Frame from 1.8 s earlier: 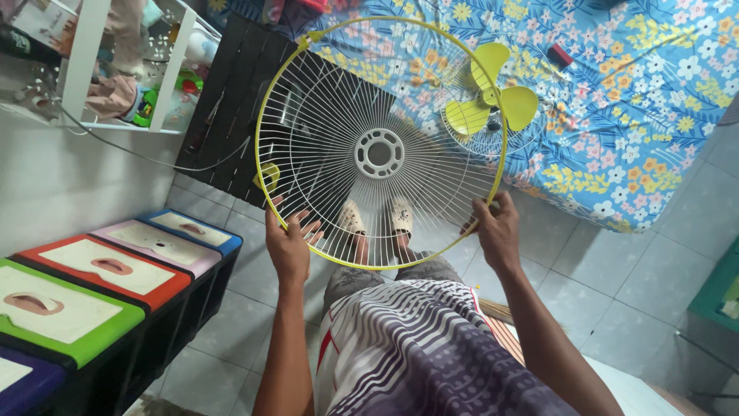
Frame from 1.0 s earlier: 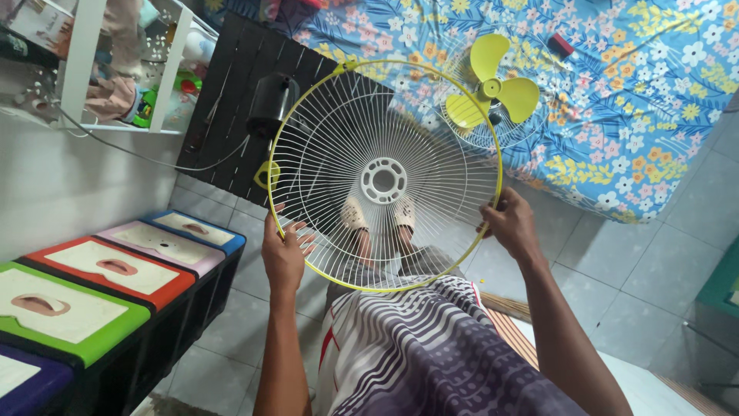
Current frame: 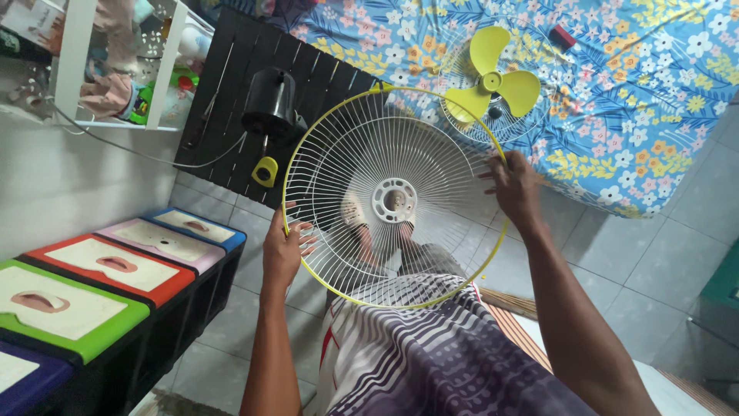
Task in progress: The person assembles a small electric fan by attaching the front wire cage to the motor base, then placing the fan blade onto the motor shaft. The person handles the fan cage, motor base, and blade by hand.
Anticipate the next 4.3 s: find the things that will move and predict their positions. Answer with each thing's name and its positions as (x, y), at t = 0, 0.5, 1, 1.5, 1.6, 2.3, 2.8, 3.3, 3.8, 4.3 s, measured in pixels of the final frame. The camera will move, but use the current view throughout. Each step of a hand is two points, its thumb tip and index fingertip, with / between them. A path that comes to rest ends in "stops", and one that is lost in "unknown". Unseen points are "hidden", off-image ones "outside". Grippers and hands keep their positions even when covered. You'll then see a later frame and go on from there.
yellow-rimmed wire fan cage: (394, 200) (394, 202) (392, 204) (387, 203) (386, 204) (387, 199) (361, 194) (317, 204) (282, 209) (257, 188)
left hand: (296, 225)/(293, 203) (297, 214)/(294, 202) (288, 202)/(285, 199) (286, 208)/(283, 201) (282, 209)/(281, 201) (302, 223)/(286, 201) (272, 238)/(266, 218) (231, 261)/(221, 244) (183, 269)/(168, 252) (131, 220)/(129, 204)
right hand: (494, 160)/(492, 161) (493, 163)/(495, 165) (490, 155)/(484, 146) (490, 155)/(481, 145) (489, 154)/(480, 144) (492, 152)/(483, 140) (466, 152)/(460, 140) (422, 152)/(410, 142) (390, 170)/(385, 156) (344, 161)/(356, 139)

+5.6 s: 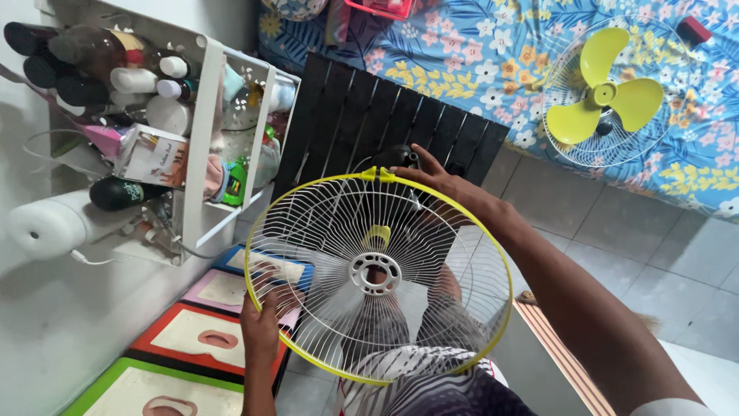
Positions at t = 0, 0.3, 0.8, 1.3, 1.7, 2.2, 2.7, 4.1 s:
yellow-rimmed wire fan cage: (375, 274) (376, 277) (375, 274) (372, 262) (367, 254) (374, 243) (379, 242) (385, 224)
black fan motor base with yellow mount: (391, 191) (397, 189) (396, 205) (391, 220) (387, 220) (389, 224) (390, 224) (388, 218)
left hand: (274, 293)/(271, 275) (274, 294)/(271, 277) (273, 294)/(270, 279) (272, 286)/(268, 273) (270, 278)/(268, 265) (277, 259)/(275, 245) (283, 255)/(282, 241) (288, 226)/(288, 212)
right hand: (428, 216)/(393, 170) (414, 207)/(395, 157) (419, 188)/(400, 148) (415, 181)/(398, 151) (404, 171)/(395, 148) (414, 174)/(407, 148) (428, 176)/(427, 149) (459, 138)/(451, 127)

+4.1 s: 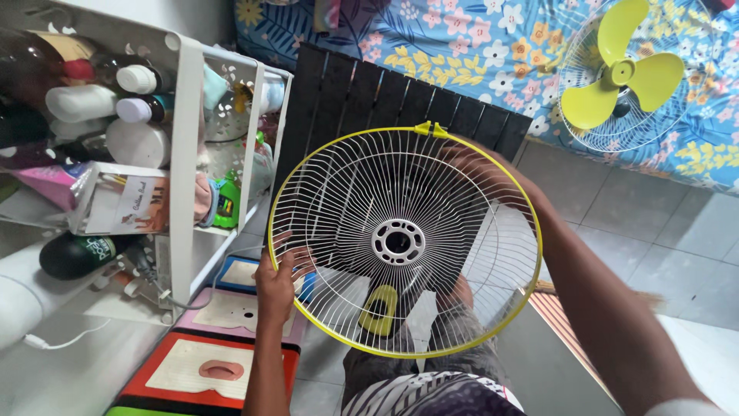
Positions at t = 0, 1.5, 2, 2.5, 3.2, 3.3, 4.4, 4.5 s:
yellow-rimmed wire fan cage: (398, 242) (418, 206) (416, 204) (431, 206) (412, 196) (410, 198) stops
left hand: (291, 253)/(289, 235) (312, 204)/(311, 186) (309, 201)/(308, 182) (320, 207)/(317, 188) (310, 226)/(303, 207) (309, 230)/(303, 211) (312, 241)/(303, 223) (312, 241)/(304, 222)
right hand: (483, 148)/(469, 131) (507, 228)/(502, 206) (404, 255)/(422, 222) (407, 254)/(427, 222) (408, 257)/(432, 232) stops

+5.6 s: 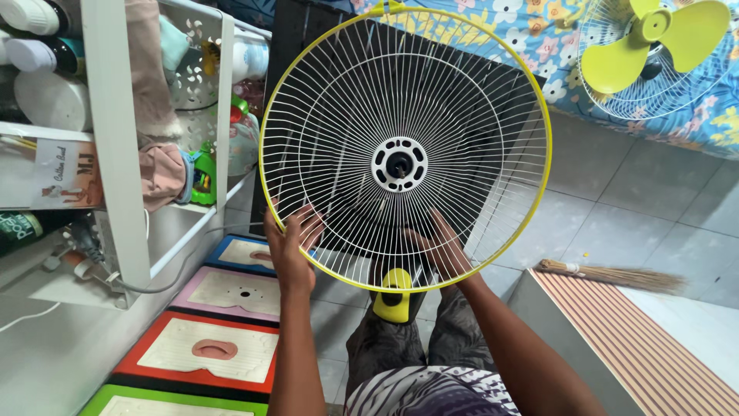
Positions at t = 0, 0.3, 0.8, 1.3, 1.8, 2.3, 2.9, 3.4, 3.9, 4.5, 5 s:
yellow-rimmed wire fan cage: (400, 165) (399, 165) (404, 162) (409, 158) (422, 160) (410, 159) (405, 156) (397, 158) (401, 158) (395, 162) (396, 164)
left hand: (288, 220)/(276, 200) (271, 249)/(292, 210) (292, 243)/(298, 210) (335, 235)/(310, 205) (341, 233)/(315, 199) (331, 232)/(313, 204) (321, 229)/(308, 201) (318, 233)/(303, 206) (320, 239)/(299, 210) (322, 235)/(292, 207) (318, 236)/(293, 207)
right hand: (408, 236)/(433, 210) (407, 235)/(431, 202) (492, 212)/(496, 193) (526, 194)/(537, 161) (527, 212)/(539, 175) (531, 183)/(560, 148) (395, 172)/(405, 163) (394, 171)/(405, 167) (400, 173)/(408, 162) (408, 182)/(407, 153) (396, 181)/(394, 164)

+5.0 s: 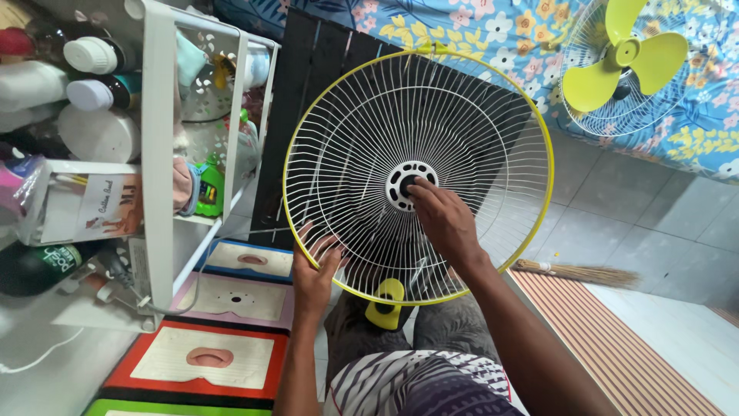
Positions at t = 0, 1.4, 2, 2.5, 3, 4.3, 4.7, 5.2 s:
yellow-rimmed wire fan cage: (412, 186) (426, 188) (425, 189) (442, 188) (458, 178) (450, 181) stops
dark-handled screwdriver: (279, 201) (279, 201) (286, 173) (301, 136) (380, 46) (428, 34) (425, 35) (423, 38)
left hand: (336, 251)/(310, 223) (329, 240)/(317, 216) (288, 194)/(274, 173) (304, 157)/(300, 127) (361, 72)/(378, 32) (399, 42)/(422, 22) (399, 49)/(412, 26) (401, 51)/(403, 29)
right hand: (412, 203)/(411, 187) (418, 200)/(428, 181) (417, 208)/(443, 176) (456, 148)/(478, 120) (491, 78)/(515, 49) (481, 68)/(483, 55) stops

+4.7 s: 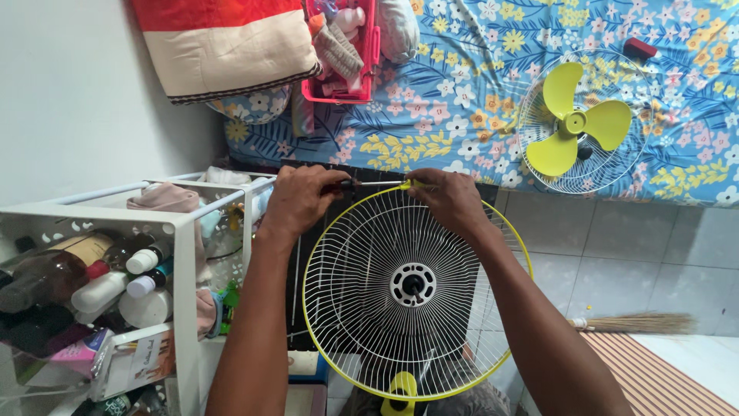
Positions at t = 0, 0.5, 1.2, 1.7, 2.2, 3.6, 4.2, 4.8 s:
dark-handled screwdriver: (356, 184) (355, 186) (357, 188) (354, 186) (355, 185) (353, 185) (305, 236) (285, 247)
left hand: (340, 197)/(345, 180) (341, 200)/(339, 183) (341, 195)/(337, 182) (337, 198)/(332, 183) (336, 199)/(331, 180) (334, 198)/(331, 177) (300, 248)/(290, 241) (294, 261)/(278, 256)

